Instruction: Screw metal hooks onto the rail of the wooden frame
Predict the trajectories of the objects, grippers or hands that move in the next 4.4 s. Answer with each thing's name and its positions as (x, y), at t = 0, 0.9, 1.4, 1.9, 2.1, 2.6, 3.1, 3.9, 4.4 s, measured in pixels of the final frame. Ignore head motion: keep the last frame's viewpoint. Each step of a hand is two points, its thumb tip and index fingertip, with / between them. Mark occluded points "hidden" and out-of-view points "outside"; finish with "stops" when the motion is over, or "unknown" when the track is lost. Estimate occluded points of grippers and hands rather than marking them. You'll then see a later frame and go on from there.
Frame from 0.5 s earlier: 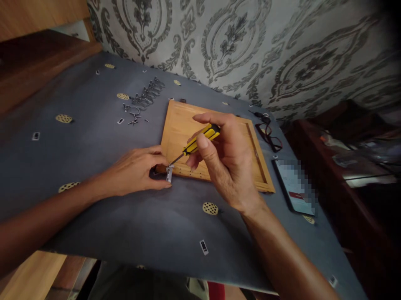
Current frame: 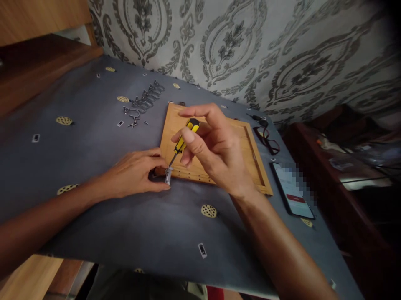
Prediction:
yellow and black screwdriver: (182, 144) (190, 148) (190, 149) (186, 176) hidden hidden hidden hidden (202, 151)
right hand: (181, 132)/(178, 119) (183, 136)/(193, 131) (177, 140)/(191, 133) (184, 176)/(173, 175) (183, 184)/(172, 173) (181, 184)/(171, 171) (180, 183)/(171, 169) (181, 182)/(170, 172) (216, 130)/(202, 131)

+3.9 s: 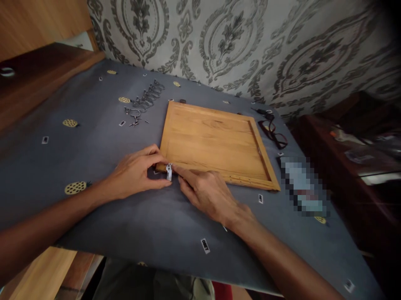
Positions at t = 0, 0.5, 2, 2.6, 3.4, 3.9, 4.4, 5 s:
yellow and black screwdriver: hidden (197, 143) (183, 144) (182, 139) (186, 142) (188, 143) stops
right hand: (183, 178)/(172, 169) (211, 122)/(198, 125) (168, 128)/(177, 133) (176, 139)/(174, 119) (173, 140)/(191, 134) (171, 140)/(188, 135) (172, 146)/(192, 142) (175, 145)/(186, 137)

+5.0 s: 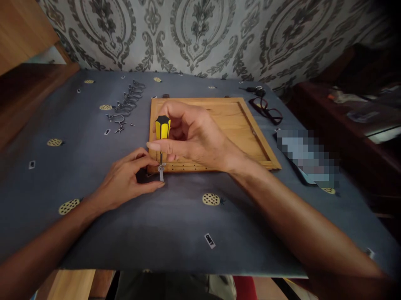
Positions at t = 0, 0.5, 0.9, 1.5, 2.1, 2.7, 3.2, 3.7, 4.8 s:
right hand: (146, 147)/(159, 135) (146, 152)/(156, 137) (144, 148)/(160, 138) (150, 149)/(153, 143) (150, 149)/(156, 147) (143, 151)/(162, 146) (143, 154)/(163, 150) (147, 148)/(158, 146) (145, 155)/(160, 151)

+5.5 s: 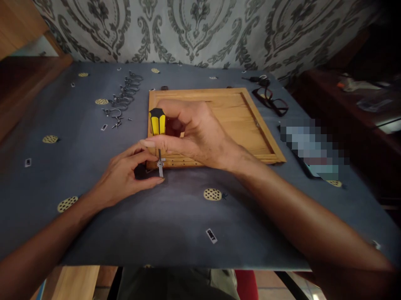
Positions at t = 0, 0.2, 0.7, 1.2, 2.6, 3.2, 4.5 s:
yellow and black screwdriver: (159, 133) (161, 134) (154, 137) (155, 134) (151, 133) (148, 135) (154, 133)
right hand: (134, 148)/(159, 140) (142, 149)/(157, 143) (132, 148)/(162, 146) (144, 150)/(151, 144) (141, 136)/(150, 135) (135, 138)/(144, 138) (141, 138)/(151, 131)

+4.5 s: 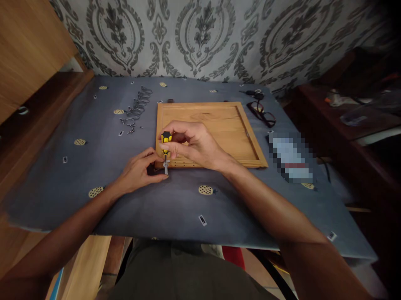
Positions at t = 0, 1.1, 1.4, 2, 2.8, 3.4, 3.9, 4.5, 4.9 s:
right hand: (159, 150)/(163, 143) (156, 150)/(169, 148) (154, 148)/(172, 145) (154, 149)/(170, 149) (154, 147)/(170, 148) (155, 146)/(172, 147) (155, 148)/(172, 147) stops

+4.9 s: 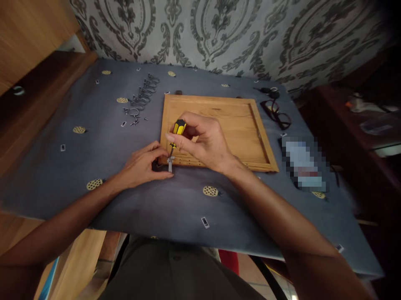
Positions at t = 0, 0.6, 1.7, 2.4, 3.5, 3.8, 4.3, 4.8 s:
yellow and black screwdriver: (176, 137) (177, 138) (179, 132) (176, 136) (168, 138) (167, 139) (163, 143) (176, 134)
right hand: (162, 141)/(178, 140) (164, 142)/(174, 142) (170, 127)/(183, 134) (166, 140)/(175, 141) (162, 119)/(161, 122) (155, 104)/(157, 136) (144, 104)/(149, 128) (166, 90)/(166, 119)

